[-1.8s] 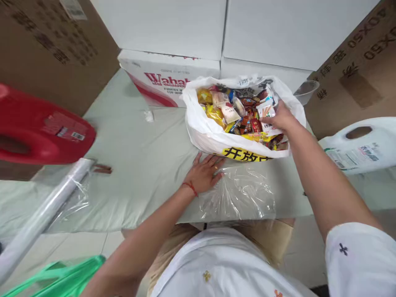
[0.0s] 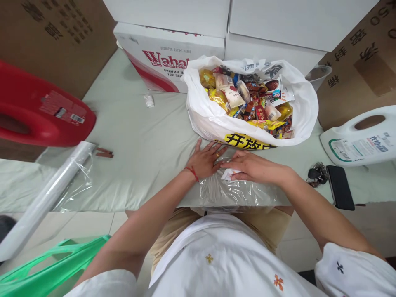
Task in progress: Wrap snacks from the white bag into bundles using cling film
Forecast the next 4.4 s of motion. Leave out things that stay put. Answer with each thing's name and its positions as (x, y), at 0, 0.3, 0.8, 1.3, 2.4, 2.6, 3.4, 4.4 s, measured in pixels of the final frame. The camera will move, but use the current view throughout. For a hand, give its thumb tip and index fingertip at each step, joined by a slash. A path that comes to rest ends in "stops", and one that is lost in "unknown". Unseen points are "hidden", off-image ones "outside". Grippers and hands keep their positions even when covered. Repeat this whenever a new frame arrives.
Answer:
white snack packets: (230, 174) (228, 169) (228, 171) (237, 185) (227, 183) (226, 189) (229, 174) (230, 171)
left hand: (222, 162)/(227, 149) (220, 163)/(227, 149) (220, 162)/(227, 148) (224, 160)/(228, 147) (229, 162)/(237, 162) (227, 162)/(235, 160) (219, 145)/(230, 151) (226, 164)/(231, 162)
right hand: (230, 178)/(220, 168) (229, 182)/(224, 158) (234, 181)/(224, 163) (248, 185)/(233, 171) (235, 188)/(223, 170) (233, 192)/(221, 175) (236, 163)/(233, 159) (255, 151)/(247, 145)

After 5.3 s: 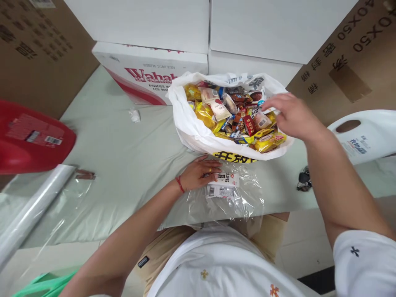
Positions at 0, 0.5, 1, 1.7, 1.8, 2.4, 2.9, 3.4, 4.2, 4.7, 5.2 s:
white snack packets: (223, 185) (223, 185) (223, 185) (223, 185) (223, 185) (223, 185) (217, 179) (221, 180) (223, 185) stops
red snack packet: hidden hidden hidden hidden (249, 107) (211, 194) (219, 190) (223, 190) (222, 193) (227, 194) (227, 194)
left hand: (218, 177)/(223, 173) (218, 177)/(224, 173) (217, 177)/(223, 173) (217, 179)/(223, 174) (217, 180)/(223, 175) (216, 176)/(223, 175) (216, 188)/(224, 179) (216, 195)/(224, 180) (219, 200)/(227, 184) stops
right hand: (270, 116)/(255, 112) (268, 133)/(261, 138) (234, 134)/(222, 128) (240, 119)/(238, 112) (247, 111)/(249, 109) (224, 200)/(214, 188) (222, 194)/(218, 185) (236, 235)/(228, 229) (235, 208)/(226, 207) (238, 185)/(238, 186) (270, 210)/(272, 178)

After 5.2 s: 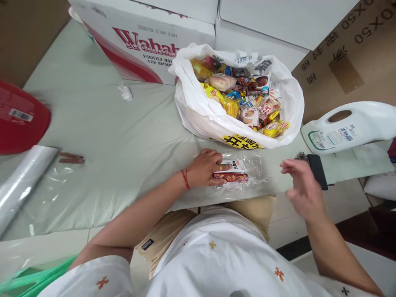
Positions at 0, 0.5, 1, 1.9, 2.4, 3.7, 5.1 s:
white snack packets: (231, 167) (233, 167) (230, 167) (227, 174) (225, 181) (233, 179) (231, 186)
red snack packet: (231, 177) (231, 175) (232, 176) (227, 176) (221, 177) (231, 176) (226, 182)
clear cling film sheet: (235, 173) (236, 172) (233, 176) (232, 173) (224, 177) (232, 177) (225, 182)
left hand: (226, 183)/(228, 170) (225, 182)/(229, 170) (226, 183)/(229, 170) (228, 182)/(228, 171) (218, 176)/(223, 173) (227, 180)/(226, 169) (226, 183)/(224, 176)
right hand: (279, 186)/(279, 159) (256, 179)/(252, 180) (242, 162)/(241, 165) (239, 177)/(232, 176) (219, 162)/(218, 165) (221, 161)/(214, 159) (223, 169)/(224, 175)

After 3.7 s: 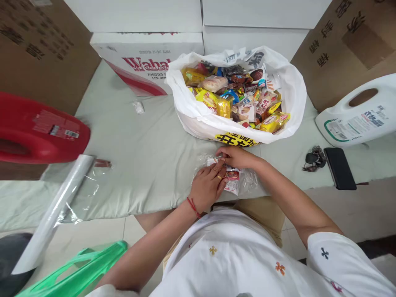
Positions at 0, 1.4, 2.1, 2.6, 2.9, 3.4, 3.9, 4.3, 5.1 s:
white snack packets: (229, 177) (228, 184) (218, 183) (215, 182) (215, 182) (227, 180) (230, 180) (234, 179) (222, 176)
red snack packet: (231, 175) (225, 181) (217, 183) (212, 184) (212, 184) (232, 182) (233, 182) (234, 182) (221, 190)
clear cling film sheet: (231, 176) (224, 180) (220, 182) (218, 182) (216, 182) (226, 182) (235, 182) (236, 181) (218, 178)
left hand: (226, 178)/(226, 168) (225, 181)/(224, 174) (213, 187)/(214, 180) (203, 167)/(208, 167) (185, 183)/(187, 187) (233, 182)/(234, 172) (233, 182)/(234, 175) (233, 181)/(234, 174) (227, 188)/(233, 180)
right hand: (221, 160)/(215, 158) (222, 168)/(224, 174) (224, 183)/(217, 176) (223, 184)/(217, 178) (222, 183)/(218, 177) (241, 188)/(232, 181) (255, 174)/(249, 176) (259, 194)/(252, 186) (223, 199)/(220, 180)

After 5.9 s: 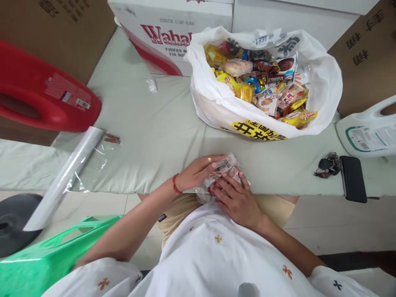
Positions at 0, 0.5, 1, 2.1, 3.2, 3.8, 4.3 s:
white snack packets: (222, 175) (225, 173) (226, 173) (232, 174) (230, 174) (232, 169) (231, 173)
red snack packet: (223, 181) (230, 178) (229, 180) (235, 177) (233, 176) stops
clear cling film sheet: (222, 175) (225, 173) (225, 176) (232, 174) (230, 174) (232, 169) (231, 173)
left hand: (216, 165)/(227, 158) (203, 176)/(204, 178) (207, 198)/(216, 199) (230, 176)/(227, 178) (223, 180)/(224, 180) (229, 173)/(230, 174) (219, 172)/(224, 169)
right hand: (220, 200)/(211, 189) (224, 197)/(216, 186) (231, 191)/(218, 184) (239, 190)/(225, 184) (229, 194)/(224, 183) (235, 188)/(228, 176) (243, 188)/(232, 180)

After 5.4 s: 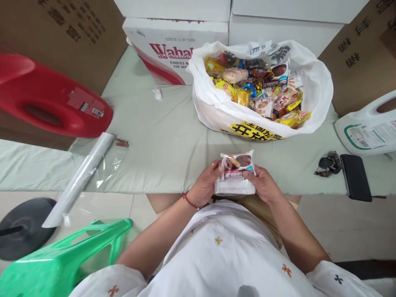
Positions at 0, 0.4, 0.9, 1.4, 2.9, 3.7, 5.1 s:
white snack packets: (236, 173) (242, 179) (355, 150) (322, 59) (322, 59) hidden hidden
clear cling film sheet: (236, 175) (242, 181) (355, 150) (322, 59) (322, 59) hidden hidden
cling film roll: (80, 179) (80, 179) (80, 179) (80, 179) hidden (188, 174) (157, 178)
left hand: (224, 165)/(229, 161) (233, 171)/(235, 168) (225, 175)/(224, 172) (219, 179)/(223, 178) unknown
right hand: (244, 170)/(238, 166) (253, 179)/(249, 173) (346, 129)/(369, 136) (325, 131)/(318, 138) (260, 178)/(255, 175) (220, 150)/(218, 158) (260, 144)/(259, 151)

